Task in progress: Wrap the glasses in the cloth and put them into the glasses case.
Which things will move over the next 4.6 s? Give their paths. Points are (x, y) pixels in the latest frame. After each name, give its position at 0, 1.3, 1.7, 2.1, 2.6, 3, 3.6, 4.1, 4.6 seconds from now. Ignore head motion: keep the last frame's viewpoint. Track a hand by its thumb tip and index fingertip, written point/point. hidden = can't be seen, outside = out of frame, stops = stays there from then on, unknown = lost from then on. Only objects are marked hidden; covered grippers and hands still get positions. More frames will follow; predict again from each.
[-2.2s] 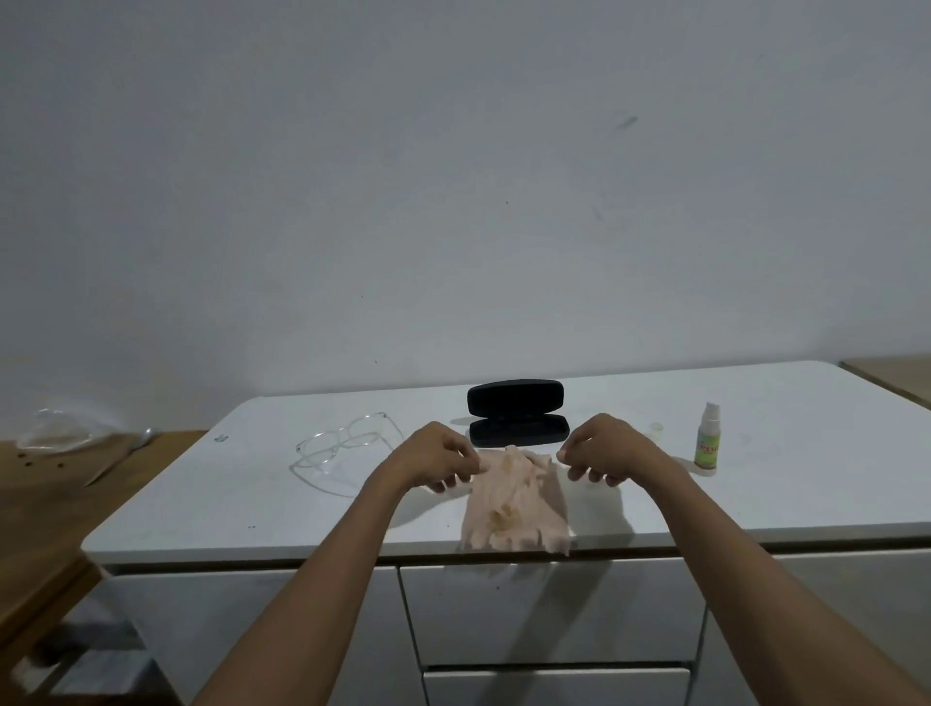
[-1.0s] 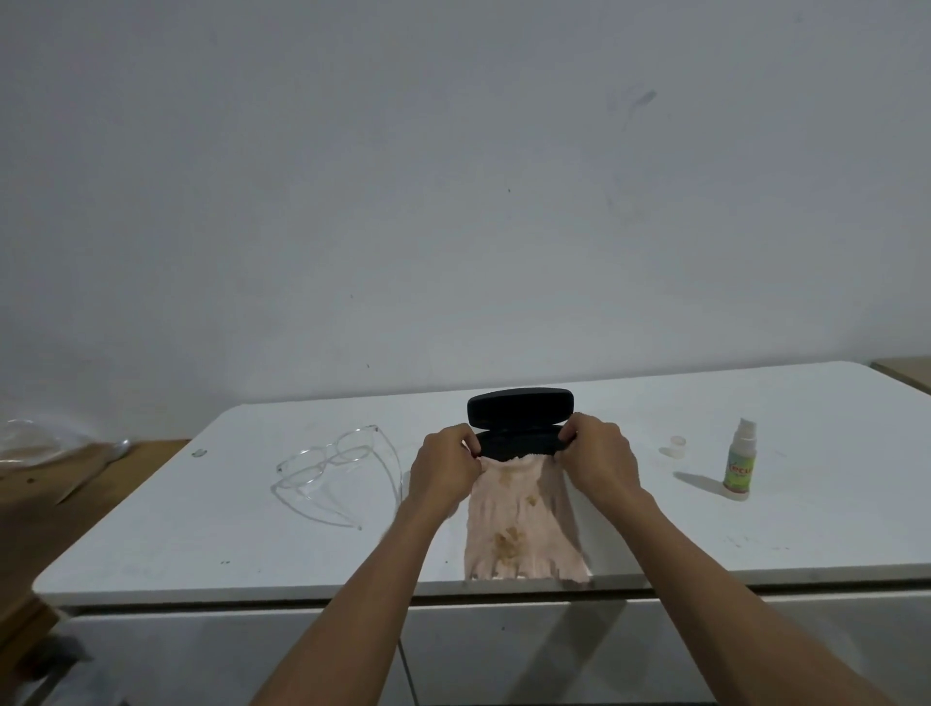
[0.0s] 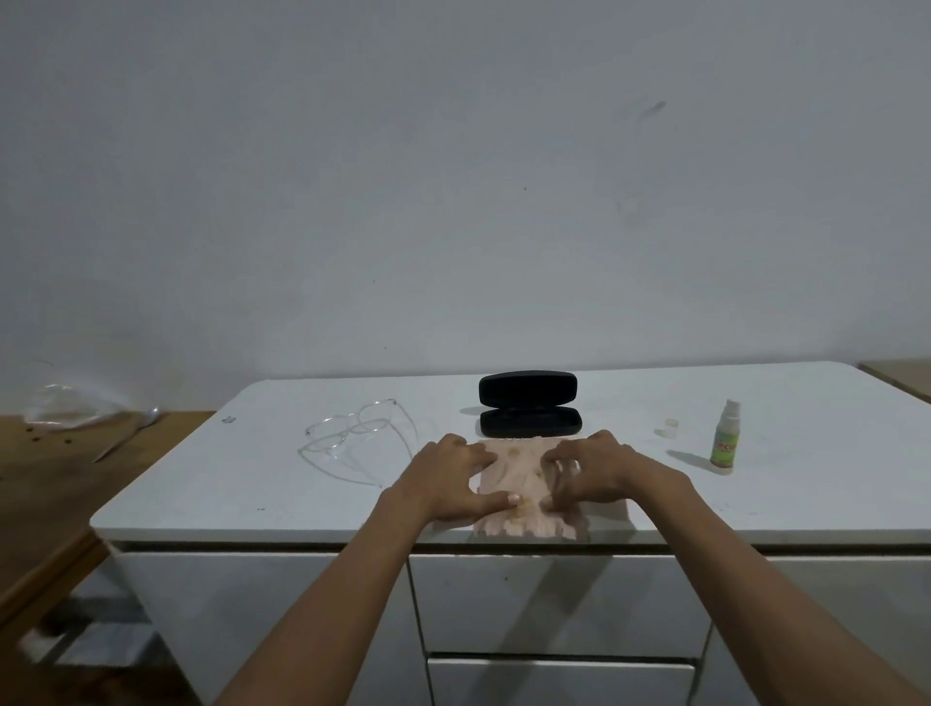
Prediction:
clear-framed glasses: (354, 425) (362, 425) (416, 415) (503, 453) (523, 473) stops
left hand: (518, 496)/(495, 462) (319, 434)/(324, 429) (370, 394)/(373, 384) (457, 416)/(457, 408) (478, 441)/(479, 433) (495, 453)/(481, 437) (478, 437)/(481, 434) (488, 450)/(486, 447) (478, 438)/(480, 434)
right hand: (544, 502)/(544, 459) (419, 405)/(406, 403) (473, 380)/(468, 376) (557, 406)/(552, 401) (578, 429)/(572, 427) (598, 450)/(575, 434) (570, 439)/(571, 443) (558, 449)/(560, 446) (581, 438)/(567, 439)

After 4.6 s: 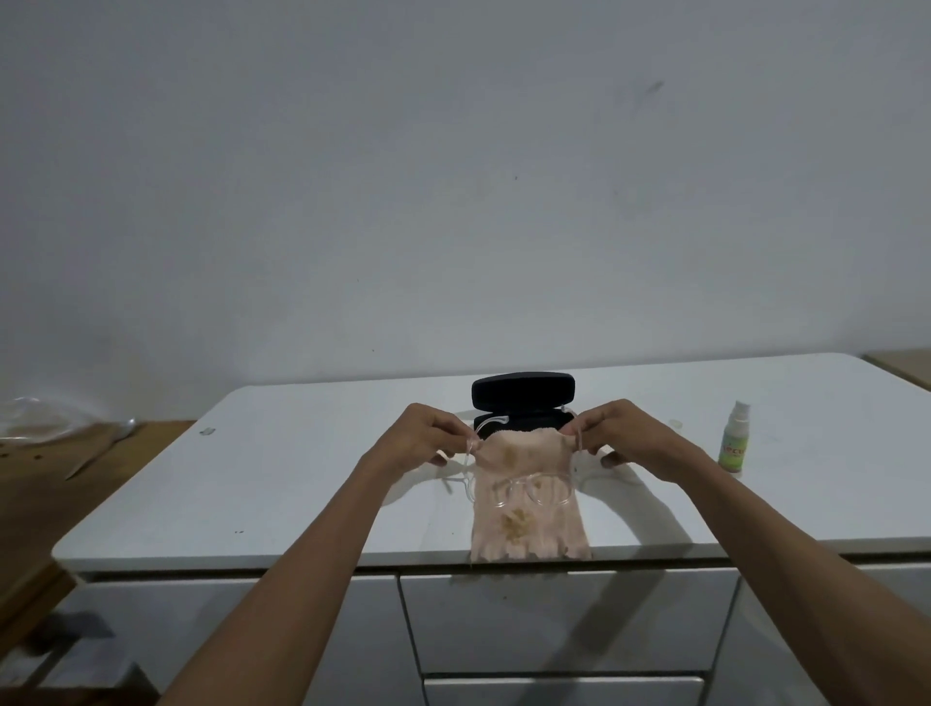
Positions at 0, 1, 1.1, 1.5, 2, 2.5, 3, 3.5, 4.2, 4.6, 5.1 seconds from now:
peach cleaning cloth: (525, 492) (527, 516) (527, 516) (525, 518) (523, 493) stops
left hand: (471, 448)/(474, 444) (436, 499)/(453, 494) (458, 525)/(466, 515) (490, 558)/(483, 539) (480, 483)/(477, 492) (481, 465)/(461, 490) (468, 468)/(468, 458) (475, 468)/(491, 458) (463, 460)/(481, 447) (504, 506)/(500, 465) (498, 506)/(503, 470)
right hand: (581, 445)/(566, 447) (609, 484)/(604, 494) (598, 511)/(593, 513) (578, 552)/(576, 541) (572, 472)/(581, 490) (563, 463)/(590, 488) (573, 453)/(575, 448) (569, 448)/(568, 445) (550, 461)/(533, 442) (545, 493)/(544, 462) (547, 492)/(543, 461)

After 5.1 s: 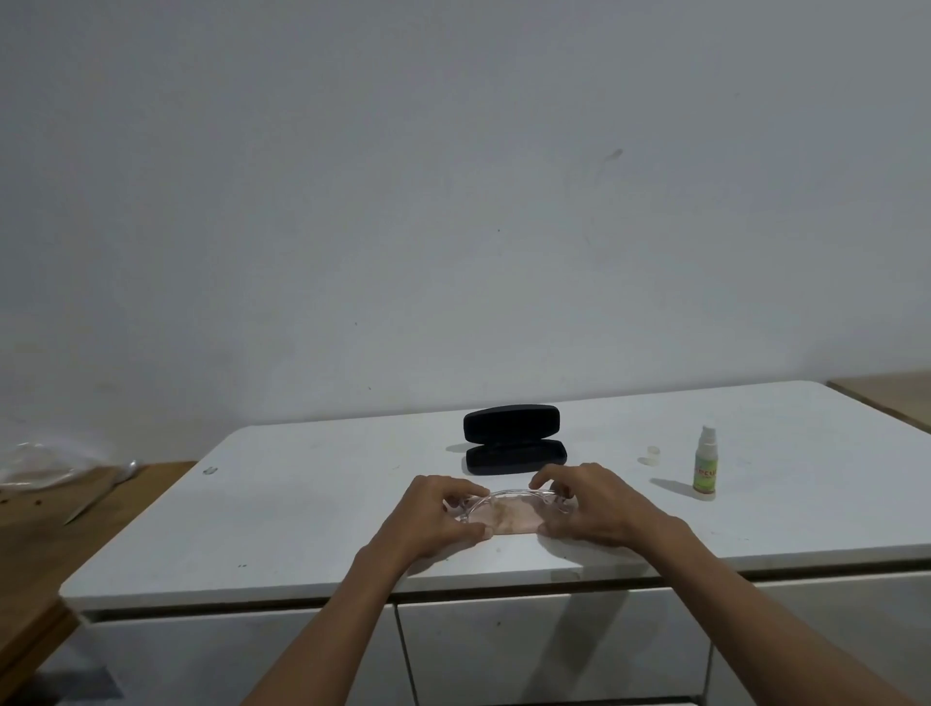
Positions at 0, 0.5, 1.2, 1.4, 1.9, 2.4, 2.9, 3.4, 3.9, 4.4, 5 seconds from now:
peach cleaning cloth: (511, 517) (512, 459) (507, 450) (507, 451) (507, 453) (511, 452) (512, 452) (512, 452) (513, 453) (513, 453) hidden
clear-framed glasses: (511, 505) (512, 451) (507, 442) (507, 444) (507, 446) (510, 446) (512, 446) (511, 446) (511, 445) (511, 445) hidden
left hand: (489, 530)/(493, 496) (491, 474)/(493, 441) (491, 458)/(492, 432) (486, 458)/(492, 435) (481, 459)/(492, 436) (484, 465)/(484, 465) (485, 462)/(477, 468) (479, 463)/(481, 465) (473, 402)/(477, 414) (475, 420)/(481, 420) (485, 473)/(485, 441)
right hand: (534, 516)/(531, 488) (543, 470)/(531, 438) (534, 452)/(526, 430) (529, 446)/(526, 436) (539, 448)/(525, 437) (550, 461)/(542, 463) (549, 458)/(547, 458) (552, 461)/(547, 456) (545, 393)/(543, 397) (545, 421)/(543, 417) (546, 465)/(539, 439)

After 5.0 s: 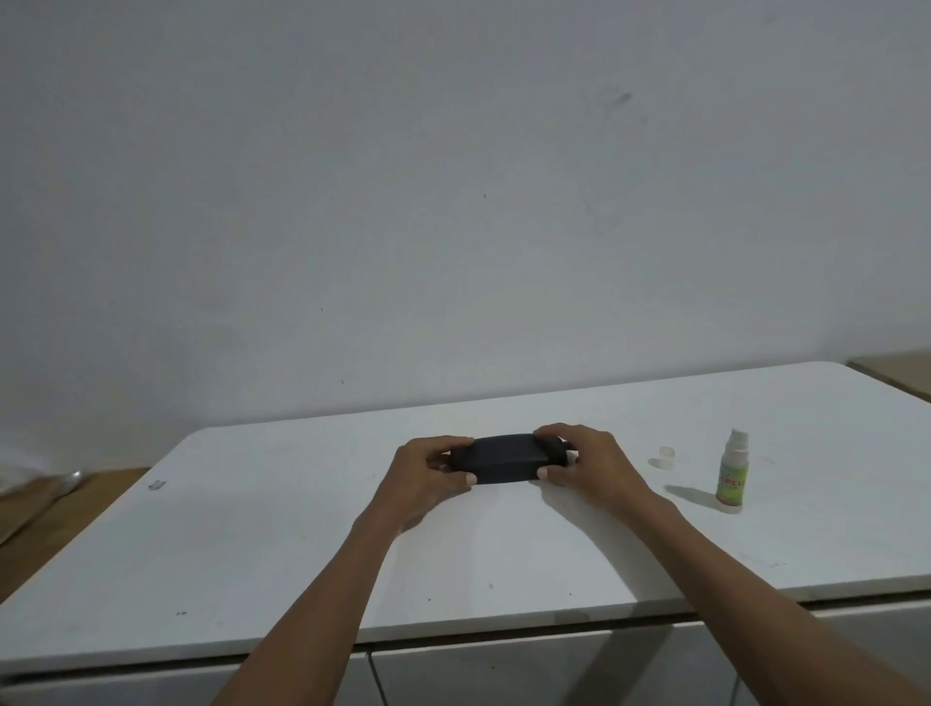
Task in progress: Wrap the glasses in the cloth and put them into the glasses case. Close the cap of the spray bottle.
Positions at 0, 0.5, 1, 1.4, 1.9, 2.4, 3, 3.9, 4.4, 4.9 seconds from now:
black glasses case: (506, 457) (497, 424) (490, 400) stops
small spray bottle with green label: (733, 472) (733, 472) (733, 472) (733, 472) (733, 472) (733, 472) (728, 468) (727, 468) (695, 443) (577, 388)
small clear bottle cap: (666, 457) (666, 457) (666, 457) (666, 457) (666, 457) (666, 457) (678, 439) (736, 435) (695, 410) (576, 362)
left hand: (474, 485)/(473, 446) (466, 447)/(466, 415) (466, 417)/(463, 391) (470, 400)/(465, 375) (593, 424)/(589, 402) (667, 463)/(673, 434) (683, 457)/(693, 442) (734, 441)/(749, 431) (604, 455)/(585, 427) (531, 450)/(495, 425)
right hand: (544, 473)/(536, 443) (530, 440)/(524, 416) (520, 410)/(517, 394) (526, 400)/(521, 377) (648, 362)/(642, 335) (727, 464)/(745, 426) (717, 472)/(725, 449) (721, 477)/(727, 461) (686, 453)/(691, 445) (567, 394)/(573, 385)

